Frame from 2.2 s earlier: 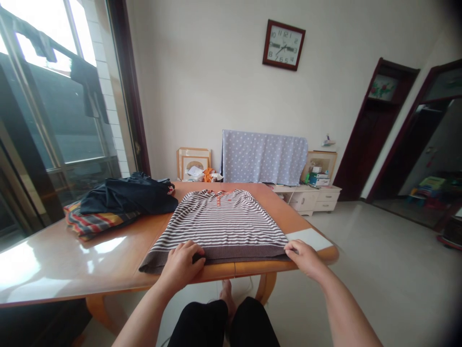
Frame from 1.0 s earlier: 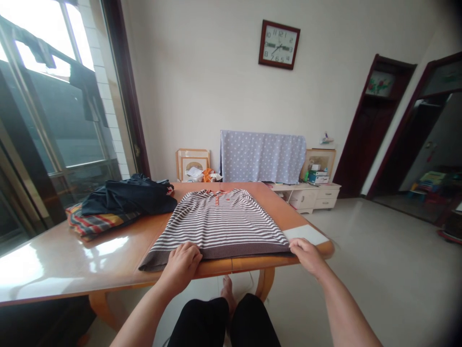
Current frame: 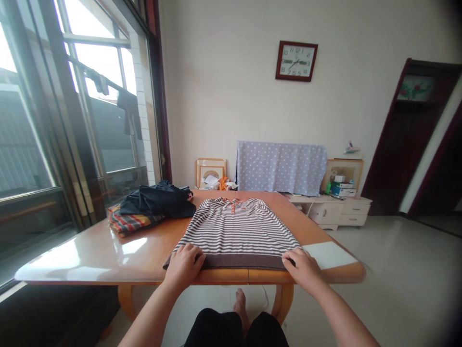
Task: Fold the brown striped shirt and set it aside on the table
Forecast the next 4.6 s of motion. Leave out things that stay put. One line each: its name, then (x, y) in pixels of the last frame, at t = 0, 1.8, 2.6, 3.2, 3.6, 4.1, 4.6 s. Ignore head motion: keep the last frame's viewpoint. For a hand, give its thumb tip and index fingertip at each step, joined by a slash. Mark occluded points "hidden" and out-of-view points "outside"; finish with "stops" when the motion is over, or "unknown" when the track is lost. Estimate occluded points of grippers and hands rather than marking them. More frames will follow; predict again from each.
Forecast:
brown and white striped shirt: (234, 230) (233, 233) (234, 229) (234, 227) (237, 225) (239, 220) (238, 219)
left hand: (203, 256)/(201, 258) (163, 273)/(169, 272) (201, 248)/(200, 249) (202, 258)/(202, 256) (229, 225)/(227, 228) (241, 224)/(240, 222) (241, 223)/(239, 221)
right hand: (286, 260)/(284, 262) (230, 265)/(228, 271) (254, 240)/(254, 234) (265, 251)/(268, 240) (267, 242)/(268, 235) (270, 206)/(270, 211) (261, 203)/(265, 207)

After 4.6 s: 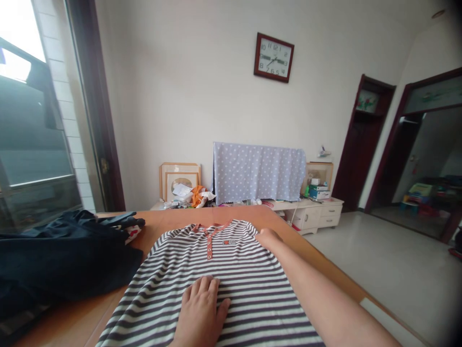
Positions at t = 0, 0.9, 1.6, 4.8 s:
brown and white striped shirt: (219, 275) (218, 277) (216, 277) (226, 287)
left hand: (225, 297)/(222, 284) (226, 297)/(222, 284) (226, 297)/(222, 284) outside
right hand: (253, 234)/(259, 240) (245, 239)/(251, 240) (250, 225)/(248, 230) (295, 257)/(298, 260)

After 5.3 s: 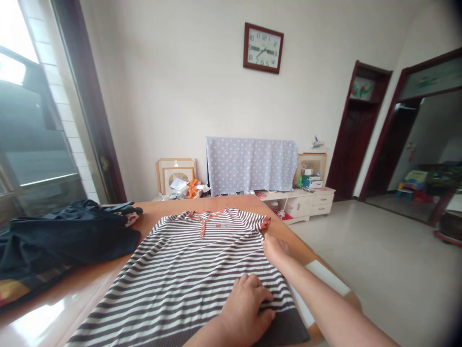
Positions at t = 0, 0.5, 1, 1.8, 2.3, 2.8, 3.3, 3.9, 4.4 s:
dark navy garment: (69, 237) (69, 237) (69, 237) (69, 237) (69, 237) (45, 242) (41, 249) (37, 256) (42, 259)
left hand: (275, 318)/(275, 305) (273, 337)/(272, 315) (258, 326)/(261, 329) (194, 267)/(194, 272) (137, 253)/(139, 254) (112, 254)/(117, 254) unknown
right hand: (263, 242)/(265, 241) (273, 242)/(278, 244) (275, 251)/(279, 251) (228, 243)/(229, 247) (203, 247)/(203, 241) stops

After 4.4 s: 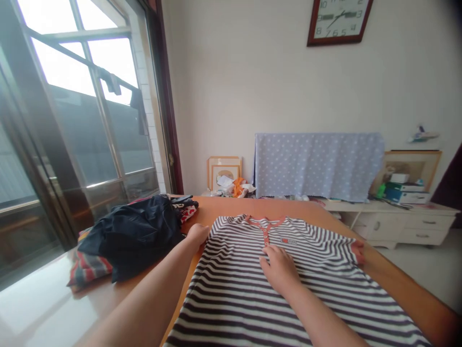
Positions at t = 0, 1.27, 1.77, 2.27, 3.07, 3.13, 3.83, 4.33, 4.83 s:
brown and white striped shirt: (271, 280) (274, 279) (270, 279) (271, 281) (269, 276) (270, 275) (270, 270) stops

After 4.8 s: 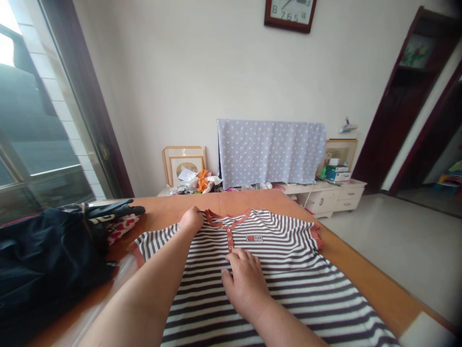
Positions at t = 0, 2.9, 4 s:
brown and white striped shirt: (238, 277) (235, 303) (227, 338)
left hand: (202, 215)/(201, 215) (138, 314)/(147, 302) outside/(140, 316)
right hand: (226, 268)/(224, 262) (226, 272)/(226, 265) (248, 323)/(248, 326)

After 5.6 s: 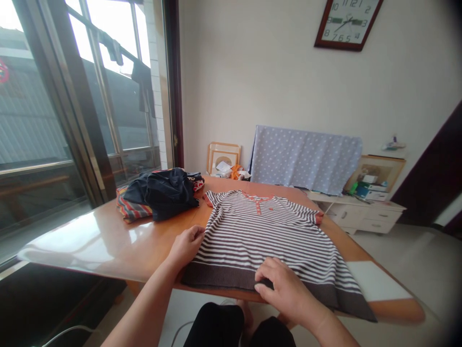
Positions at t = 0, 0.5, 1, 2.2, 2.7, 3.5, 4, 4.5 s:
brown and white striped shirt: (258, 236) (259, 236) (260, 236) (260, 232) (258, 232) (260, 234) (266, 231) (266, 233)
left hand: (207, 235)/(208, 235) (204, 233)/(207, 235) (206, 238)/(207, 235) (208, 212)/(207, 213) (214, 206)/(216, 200) (216, 209)/(216, 206) (234, 249)/(234, 247) (231, 253)/(228, 240)
right hand: (261, 287)/(260, 285) (273, 268)/(273, 277) (282, 272)/(285, 281) (279, 254)/(279, 264) unknown

